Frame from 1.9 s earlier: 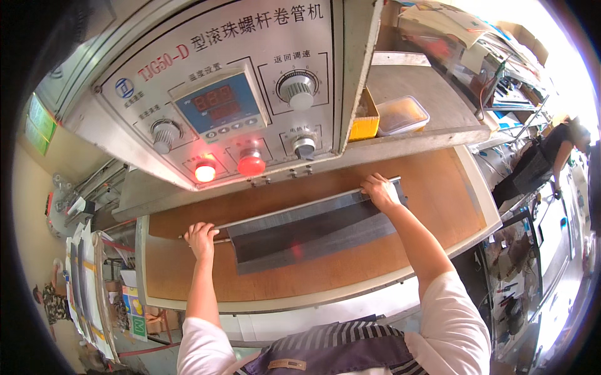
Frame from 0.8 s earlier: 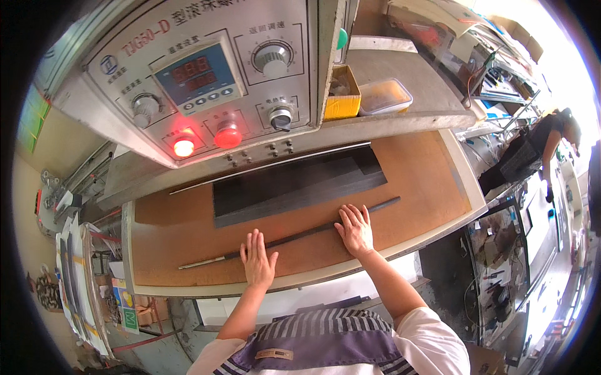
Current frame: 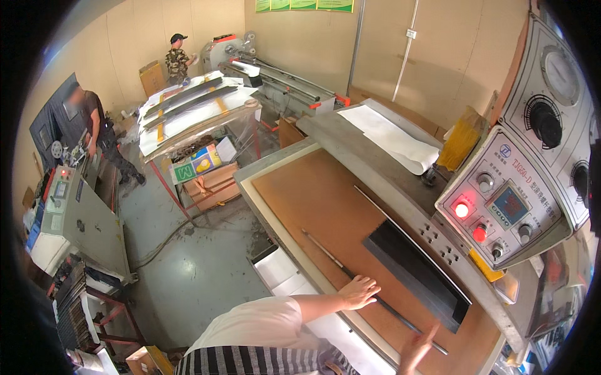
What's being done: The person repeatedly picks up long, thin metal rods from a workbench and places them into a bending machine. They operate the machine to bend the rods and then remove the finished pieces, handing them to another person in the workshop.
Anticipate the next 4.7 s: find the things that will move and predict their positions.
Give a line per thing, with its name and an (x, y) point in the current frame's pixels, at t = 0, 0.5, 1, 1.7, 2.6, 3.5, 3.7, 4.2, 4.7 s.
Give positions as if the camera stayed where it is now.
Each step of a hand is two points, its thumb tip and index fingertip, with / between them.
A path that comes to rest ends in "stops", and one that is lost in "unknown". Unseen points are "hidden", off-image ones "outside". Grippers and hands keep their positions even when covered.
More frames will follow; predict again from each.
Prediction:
dark wrapped metal rod: (372, 294) (388, 338) hidden hidden hidden hidden hidden hidden hidden
left hand: (376, 300)/(377, 288) (381, 337)/(394, 326) unknown
right hand: (416, 334)/(438, 320) outside outside unknown

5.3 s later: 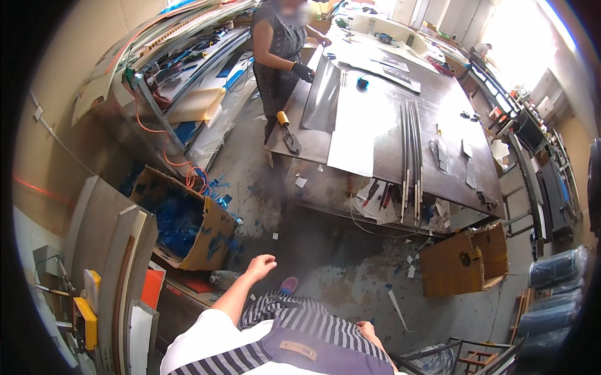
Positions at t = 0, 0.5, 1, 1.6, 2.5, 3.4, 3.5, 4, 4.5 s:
metal rod with black sheet wrap: (314, 84) (314, 84) (329, 161) (329, 209) outside outside outside outside (119, 353)
left hand: (275, 264)/(274, 258) (298, 164)/(305, 170) (336, 202)/(332, 216) (335, 281)/(336, 274) outside unknown
right hand: (355, 327)/(356, 325) (346, 313)/(348, 310) (349, 251)/(352, 244) (352, 274)/(356, 267) (334, 335)/(318, 333) outside outside (145, 366)/(139, 364) (120, 320)/(117, 317)

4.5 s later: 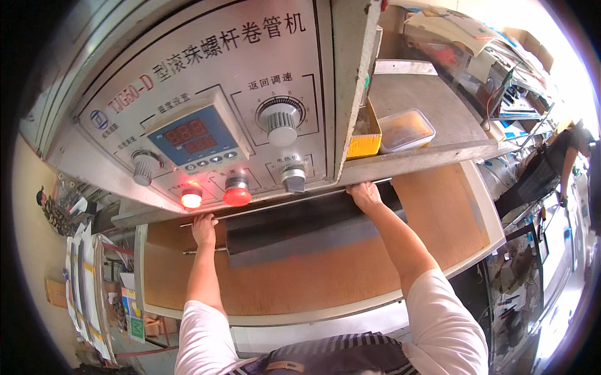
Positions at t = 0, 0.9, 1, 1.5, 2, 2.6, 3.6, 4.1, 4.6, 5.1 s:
metal rod with black sheet wrap: (216, 250) (305, 272) (307, 277) (294, 278) (311, 275) (549, 273) (514, 331) (544, 299) stops
metal rod with black sheet wrap: (286, 203) (291, 191) (291, 191) (291, 191) (291, 191) (291, 191) hidden hidden hidden hidden
left hand: (215, 222)/(211, 217) (284, 287)/(267, 268) (286, 286)/(271, 267) (288, 285)/(273, 270) (294, 286)/(290, 272) (503, 352)/(512, 317) (493, 322)/(497, 319) (492, 289)/(493, 286) (469, 288)/(468, 284) (466, 293)/(465, 289)
right hand: (351, 191)/(350, 185) (353, 259)/(359, 244) (354, 255)/(359, 238) (372, 199)/(399, 147) (352, 353)/(355, 336) (426, 363)/(438, 347) (473, 363)/(465, 369) (523, 324)/(526, 327) (449, 352)/(448, 353) (448, 372)/(446, 372)

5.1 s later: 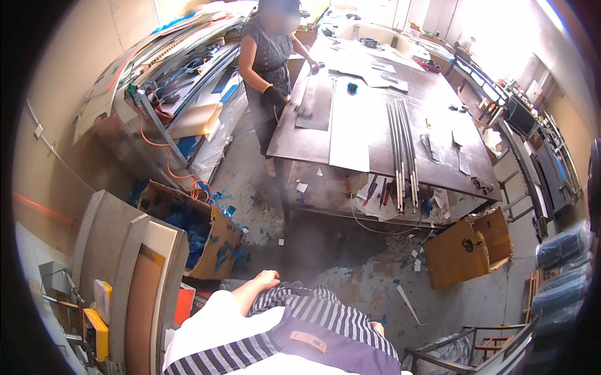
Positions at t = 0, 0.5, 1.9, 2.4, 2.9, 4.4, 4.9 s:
metal rod with black sheet wrap: (303, 97) (303, 97) (303, 97) (303, 97) (303, 97) (310, 267) (270, 369)
left hand: (278, 283)/(277, 279) (268, 296)/(265, 291) (274, 296)/(272, 291) (274, 278)/(271, 273) (269, 177)/(271, 177) (295, 281)/(295, 266) (232, 374)/outside
right hand: (367, 327)/(367, 325) (369, 324)/(370, 323) (366, 324)/(366, 323) (363, 322)/(363, 321) (358, 313)/(358, 312) (362, 313)/(361, 305) (338, 345)/(323, 342)

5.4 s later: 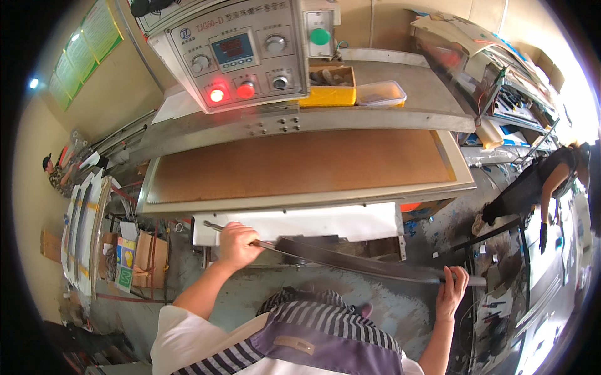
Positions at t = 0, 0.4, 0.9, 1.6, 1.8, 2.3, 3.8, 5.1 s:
metal rod with black sheet wrap: hidden (274, 149) (274, 149) (221, 181) (273, 184) (287, 211) (533, 174) (522, 307)
metal rod with black sheet wrap: (346, 264) (280, 237) (280, 170) (295, 151) (295, 151) (295, 151) (295, 151) hidden
left hand: (265, 246)/(256, 245) (194, 233)/(191, 225) (207, 183)/(205, 177) (217, 176)/(207, 169) (219, 200)/(208, 189) (275, 219)/(265, 200) (506, 283)/(513, 256) (453, 266)/(453, 264)
right hand: (445, 283)/(446, 270) (375, 245)/(373, 236) (334, 167)/(334, 161) (332, 178)/(336, 162) (336, 203)/(342, 189) (334, 186)/(339, 165) (419, 316)/(436, 302) (492, 328)/(488, 333)

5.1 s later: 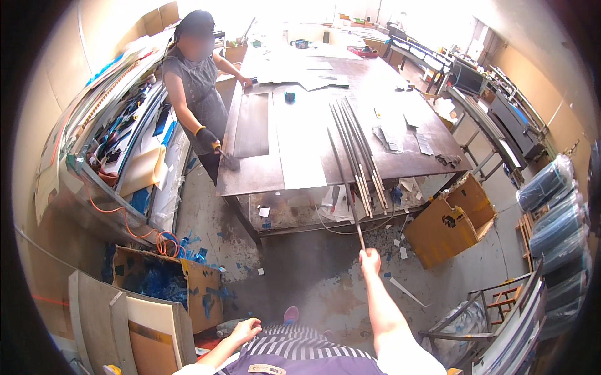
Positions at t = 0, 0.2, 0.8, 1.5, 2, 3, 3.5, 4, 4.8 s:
metal rod with black sheet wrap: (347, 187) (342, 160) stops
metal rod with black sheet wrap: (239, 122) (239, 122) (239, 122) (239, 122) (239, 122) (239, 122) (258, 182) (274, 206) outside
left hand: (260, 329)/(259, 322) (261, 321)/(259, 314) (267, 331)/(265, 326) (275, 338)/(271, 332) (274, 337)/(270, 331) (231, 233)/(231, 229) (273, 218)/(282, 222) (349, 307)/(352, 305) outside
right hand: (358, 253)/(364, 257) (351, 232)/(359, 221) (366, 349)/(365, 346) (374, 343)/(374, 339) (374, 343)/(373, 341) (360, 336)/(359, 333) (354, 327)/(354, 323) (307, 248)/(311, 242) (374, 351)/(363, 349)

